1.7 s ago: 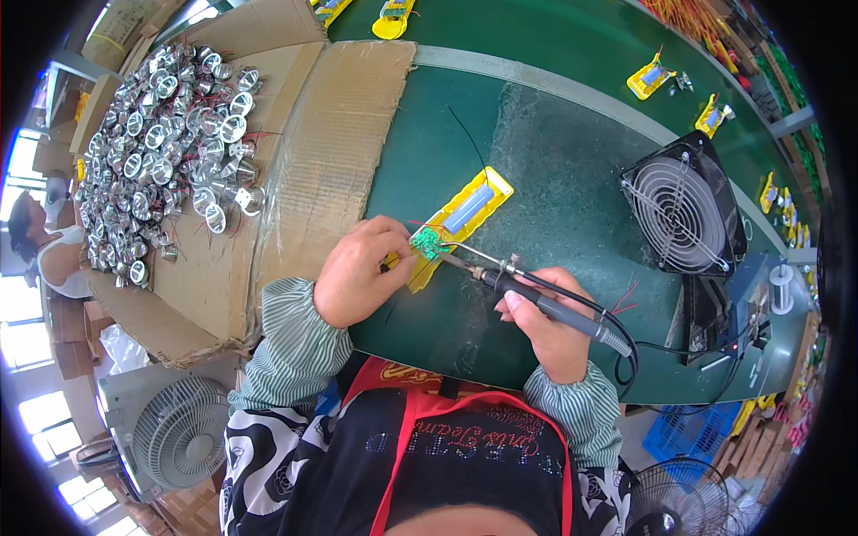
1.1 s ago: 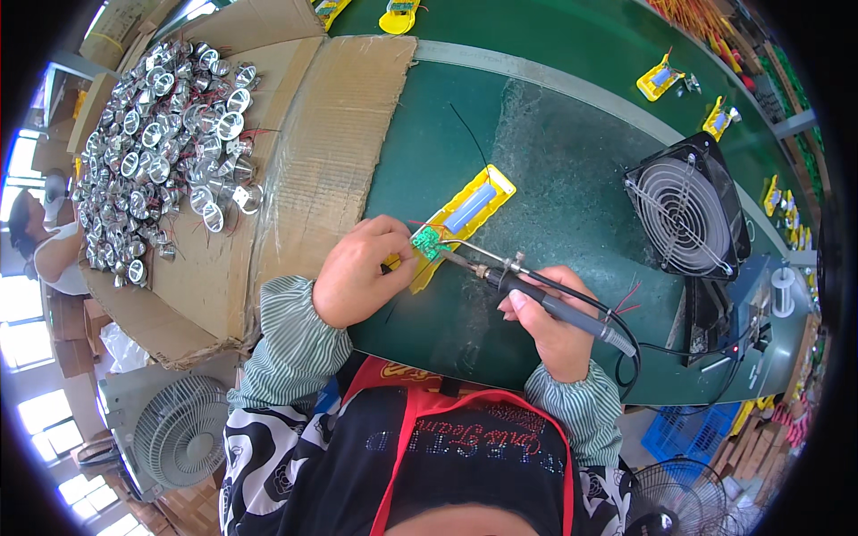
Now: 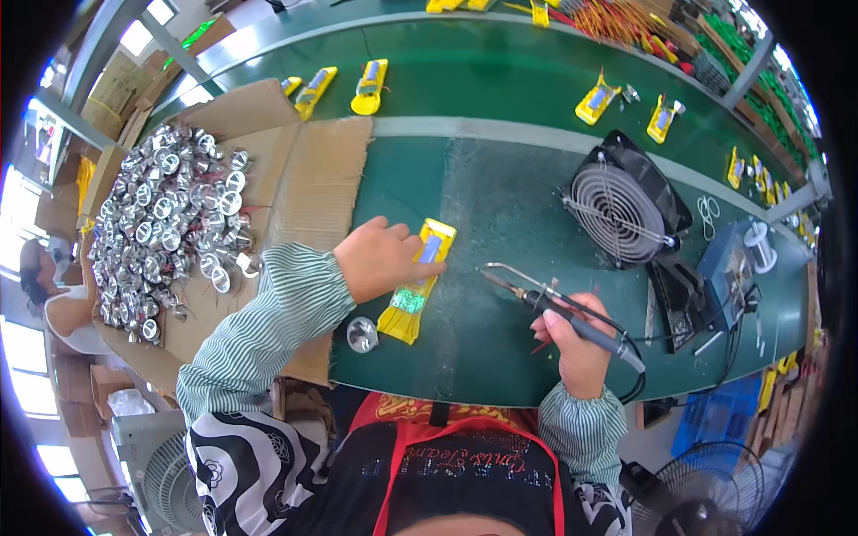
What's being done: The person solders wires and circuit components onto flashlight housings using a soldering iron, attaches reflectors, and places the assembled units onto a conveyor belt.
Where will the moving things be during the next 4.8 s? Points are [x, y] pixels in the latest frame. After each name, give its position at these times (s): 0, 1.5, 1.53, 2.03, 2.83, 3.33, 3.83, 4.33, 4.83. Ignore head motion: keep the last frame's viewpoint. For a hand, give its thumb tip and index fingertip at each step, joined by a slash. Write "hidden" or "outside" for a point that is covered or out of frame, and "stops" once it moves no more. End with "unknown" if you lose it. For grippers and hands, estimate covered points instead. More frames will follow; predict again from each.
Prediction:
soldering iron: [566, 316] [526, 323] [526, 323] [526, 324] [546, 323] [558, 315] [583, 299] [579, 301] [581, 313]
yellow flashlight housing: [418, 280] [414, 287] [414, 287] [414, 286] [418, 290] [411, 288] [548, 98] [584, 95] [584, 95]
yellow flashlight housing: [370, 86] [370, 86] [370, 86] [370, 86] [370, 86] [370, 86] [370, 86] [411, 74] [436, 227]
silver reflector with wires: [362, 335] [362, 335] [362, 335] [362, 335] [362, 335] [474, 248] [556, 75] [581, 66] [581, 66]
left hand: [398, 271]/[438, 265] [410, 305]/[408, 298] [410, 306]/[408, 298] [409, 304]/[408, 299] [410, 302]/[407, 296] [365, 309]/[368, 276] [531, 130]/[513, 116] [413, 96]/[412, 59] [422, 293]/[437, 253]
right hand: [548, 315]/[554, 304] [498, 325]/[504, 312] [498, 325]/[503, 312] [499, 325]/[504, 314] [523, 324]/[530, 313] [536, 315]/[542, 304] [566, 295]/[572, 287] [554, 291]/[559, 283] [562, 307]/[568, 297]

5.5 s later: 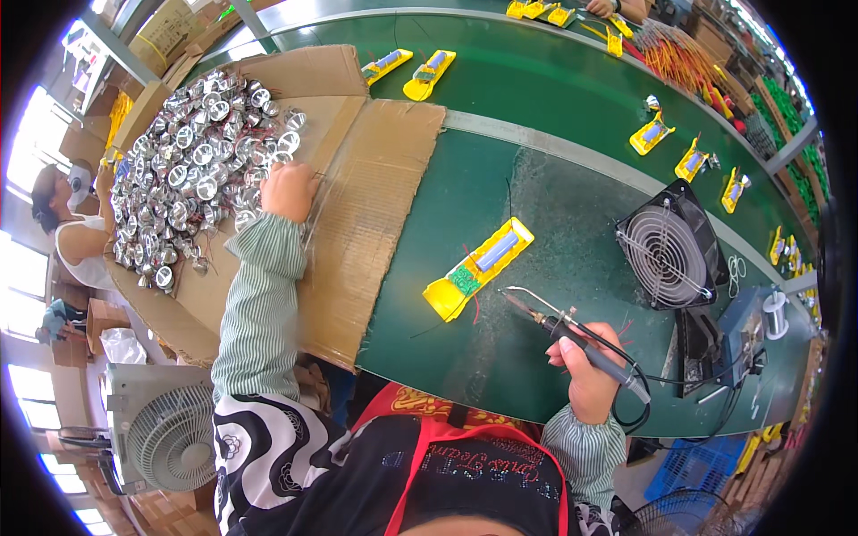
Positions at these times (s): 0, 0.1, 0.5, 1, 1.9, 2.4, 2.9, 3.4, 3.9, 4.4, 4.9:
soldering iron: [587, 348] [586, 347] [569, 344] [554, 334] [563, 337] [563, 333] [555, 328] [561, 328] [578, 338] [605, 343] [627, 338]
silver reflector with wires: [282, 163] [307, 188] [412, 287] [422, 292] [424, 290] [415, 285] [426, 293] [425, 292] [424, 291] [407, 296] [543, 285]
left hand: [310, 183]/[304, 178] [325, 186]/[320, 183] [434, 291]/[429, 285] [443, 294]/[438, 290] [445, 294]/[437, 291] [438, 284]/[433, 280] [443, 292]/[437, 287] [443, 291]/[437, 287] [440, 289]/[436, 286] [453, 253]/[507, 271] [450, 299]/[448, 267]
right hand: [563, 342]/[571, 330] [564, 341]/[572, 329] [545, 338]/[552, 326] [526, 331]/[533, 320] [541, 335]/[548, 324] [536, 329]/[543, 318] [524, 323]/[530, 312] [533, 322]/[541, 312] [556, 331]/[562, 322] [588, 337]/[593, 326] [614, 332]/[621, 319]

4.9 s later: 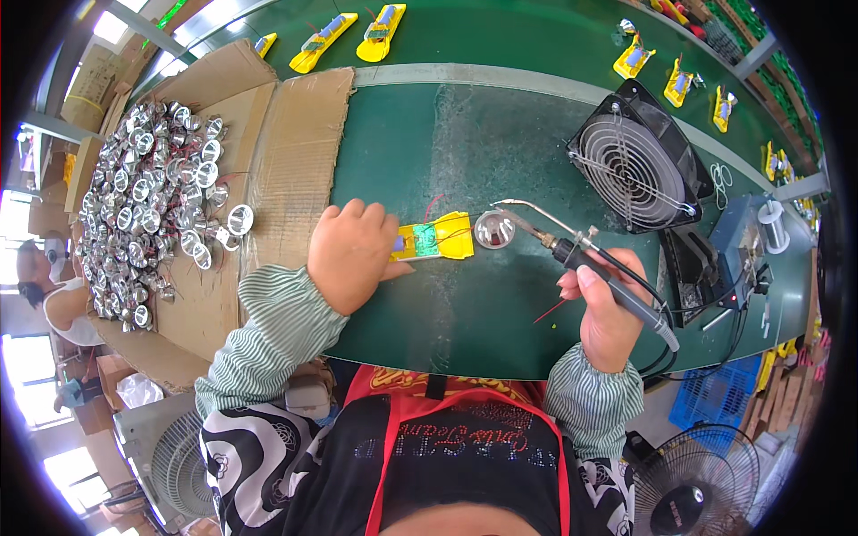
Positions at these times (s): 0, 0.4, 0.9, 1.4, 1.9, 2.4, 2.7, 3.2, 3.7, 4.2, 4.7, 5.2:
soldering iron: [601, 276] [563, 279] [544, 281] [537, 279] [553, 275] [547, 299] [550, 300] [569, 285] [582, 271] [587, 270] [574, 284] [562, 290]
yellow flashlight housing: [409, 241] [411, 241] [408, 236] [405, 233] [405, 235] [407, 243] [406, 243] [494, 103] [584, 35] stops
yellow flashlight housing: [381, 32] [381, 32] [381, 32] [381, 32] [381, 32] [381, 32] [381, 32] [381, 32] [381, 32] [423, 58] [400, 229] [400, 229]
silver reflector with wires: [493, 229] [493, 241] [493, 241] [493, 241] [493, 241] [493, 241] [493, 241] [560, 128] [616, 26] stops
left hand: [396, 266]/[385, 233] [403, 245]/[401, 239] [409, 252]/[405, 245] [405, 253]/[403, 247] [408, 252]/[404, 245] [406, 251]/[404, 232] [360, 252]/[357, 214] [444, 150]/[438, 118] [517, 52]/[510, 12] [419, 108]/[435, 61] [322, 230]/[322, 199] [241, 165]/[239, 159]
right hand: [583, 271]/[590, 254] [535, 277]/[543, 260] [511, 280]/[519, 265] [504, 279]/[509, 265] [521, 274]/[528, 260] [520, 300]/[526, 285] [522, 301]/[526, 286] [541, 282]/[547, 268] [555, 264]/[561, 254] [564, 263]/[571, 251] [550, 280]/[555, 265] [531, 285]/[538, 269]

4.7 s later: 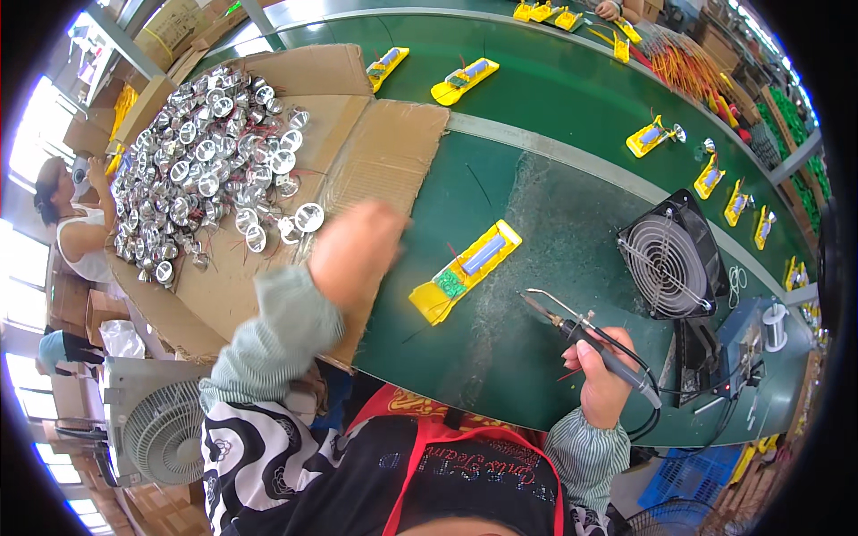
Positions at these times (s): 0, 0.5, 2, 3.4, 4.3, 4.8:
soldering iron: [601, 352] [590, 355] [537, 328] [547, 336] stops
left hand: [393, 251]/[402, 223] [328, 165]/[327, 158] unknown
right hand: [583, 345]/[588, 334] [566, 346]/[574, 334] [509, 323]/[517, 313] [518, 331]/[525, 320] stops

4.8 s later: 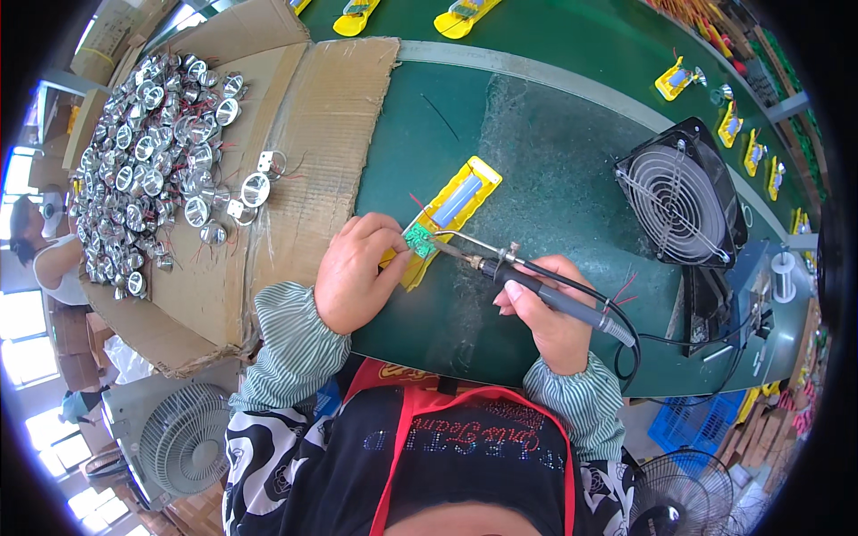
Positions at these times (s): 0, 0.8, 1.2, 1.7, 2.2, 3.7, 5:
soldering iron: [542, 291] [578, 313] [610, 312] [627, 317] [605, 308] [572, 291] [580, 304]
yellow flashlight housing: [445, 220] [435, 214] [433, 224] [422, 223] [441, 226] [448, 230] [445, 223]
silver reflector with wires: hidden [370, 289] [370, 289] [518, 226] [538, 233] stops
left hand: [403, 258]/[398, 250] [366, 231]/[376, 217] [413, 209]/[448, 202] [394, 249]/[389, 226] [422, 226]/[419, 220] [437, 242]/[436, 235] [419, 233]/[420, 229]
right hand: [510, 290]/[518, 274] [551, 309]/[551, 300] [587, 304]/[589, 297] [605, 305]/[607, 298] [578, 297]/[582, 290] [535, 288]/[544, 269] [549, 297]/[557, 283]

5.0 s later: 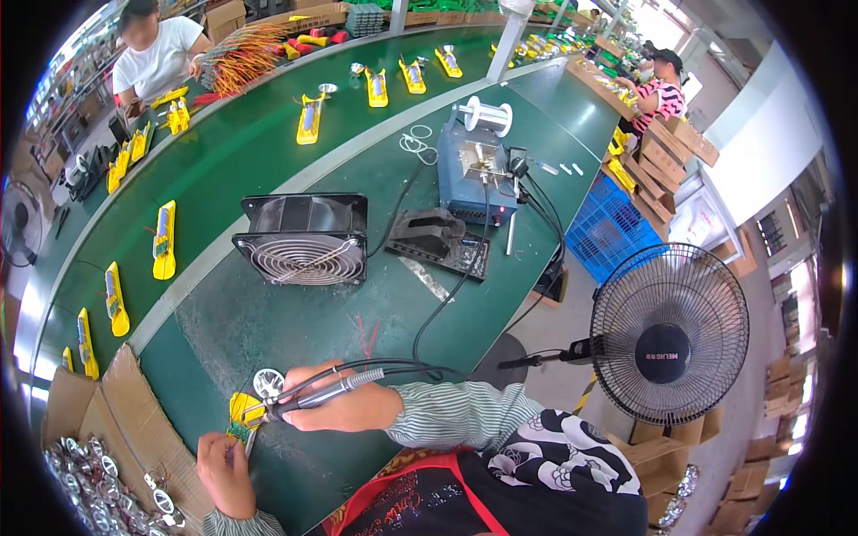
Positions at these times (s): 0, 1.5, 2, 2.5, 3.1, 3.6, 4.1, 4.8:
soldering iron: [319, 395] [299, 391] [312, 381] [314, 387] [298, 394] [306, 384] [328, 380] [339, 375]
left hand: [236, 451]/[232, 449] [245, 444]/[239, 443] [243, 444]/[239, 443] [243, 445]/[238, 443] [243, 444]/[238, 444] [245, 444]/[240, 444] [243, 443]/[238, 443] [242, 469]/[216, 447]
right hand: [292, 420]/[291, 405] [287, 411]/[283, 397] [298, 398]/[297, 383] [300, 406]/[297, 390] [286, 414]/[281, 399] [293, 402]/[290, 387] [312, 395]/[309, 382] [324, 393]/[319, 380]

